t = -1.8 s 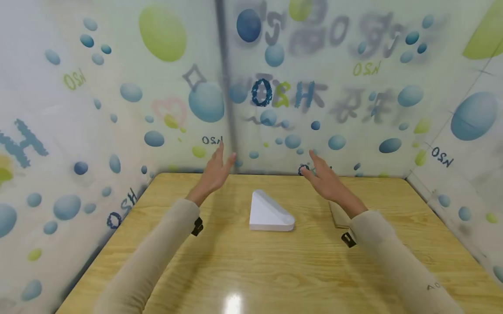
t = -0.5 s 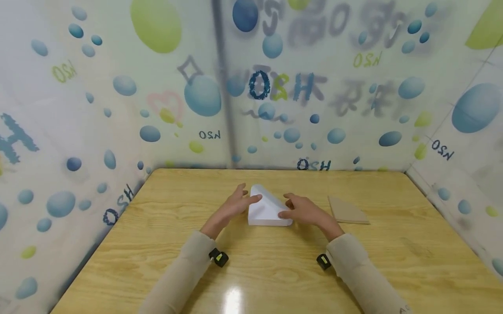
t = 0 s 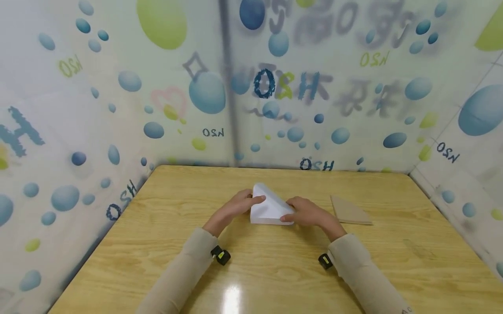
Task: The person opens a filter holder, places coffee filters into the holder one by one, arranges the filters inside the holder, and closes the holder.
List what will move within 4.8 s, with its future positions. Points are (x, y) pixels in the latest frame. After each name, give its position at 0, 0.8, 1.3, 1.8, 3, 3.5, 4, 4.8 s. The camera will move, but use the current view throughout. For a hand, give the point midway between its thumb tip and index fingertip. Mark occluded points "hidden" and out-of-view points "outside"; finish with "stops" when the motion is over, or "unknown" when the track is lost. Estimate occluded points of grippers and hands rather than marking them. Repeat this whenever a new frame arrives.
left hand: (258, 198) (253, 190) (252, 190) (251, 188) (256, 199) (257, 203) stops
right hand: (278, 215) (279, 213) (280, 211) (279, 205) (275, 205) (274, 207) (265, 204) (263, 202)

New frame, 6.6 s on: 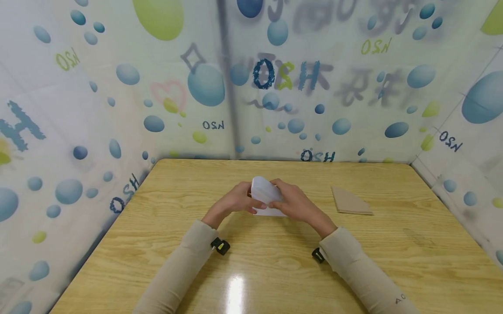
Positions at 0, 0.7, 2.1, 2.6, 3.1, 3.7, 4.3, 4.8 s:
white filter holder with translucent hinged lid: (266, 199) (268, 199) (274, 201) (274, 202) (276, 203) stops
right hand: (264, 195) (270, 192) (286, 188) (294, 186) (302, 183) (310, 184) (316, 187) (318, 189)

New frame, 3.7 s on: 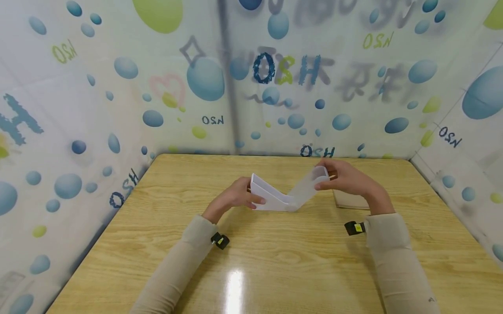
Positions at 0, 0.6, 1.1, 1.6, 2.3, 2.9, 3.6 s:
right hand: (309, 180) (315, 183) (317, 184) (324, 185) (344, 180) (357, 193) (355, 198)

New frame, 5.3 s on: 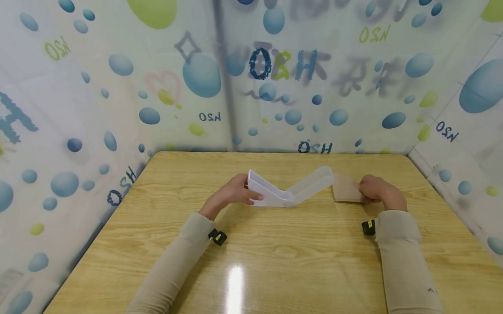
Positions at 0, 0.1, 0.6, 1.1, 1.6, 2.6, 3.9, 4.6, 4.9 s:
brown paper coffee filter: hidden (348, 188) (347, 180) (349, 166) (349, 154) (344, 141) (334, 136) (328, 135) (323, 137)

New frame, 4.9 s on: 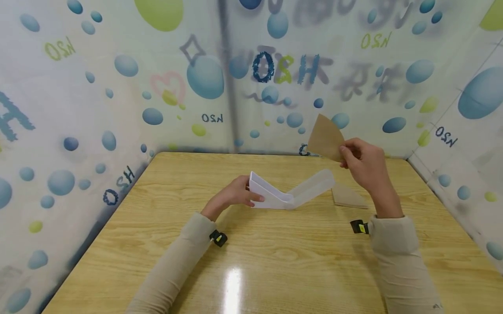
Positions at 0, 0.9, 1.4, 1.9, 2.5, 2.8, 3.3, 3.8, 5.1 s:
brown paper coffee filter: (325, 140) (319, 142) (316, 145) (309, 149) (304, 151) (302, 152) (299, 154) (296, 157) (290, 161)
right hand: (335, 148) (329, 150) (325, 152) (320, 156) (315, 158) (313, 159) (310, 160) (308, 162) (302, 166)

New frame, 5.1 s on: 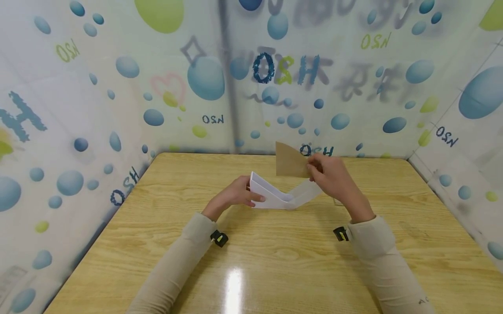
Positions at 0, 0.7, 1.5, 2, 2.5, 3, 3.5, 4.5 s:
brown paper coffee filter: (291, 161) (287, 165) (284, 169) (281, 172) (275, 176) (271, 182) (270, 184) (269, 185)
right hand: (302, 166) (298, 169) (296, 170) (292, 173) (286, 176) (282, 180) (280, 183) (277, 188)

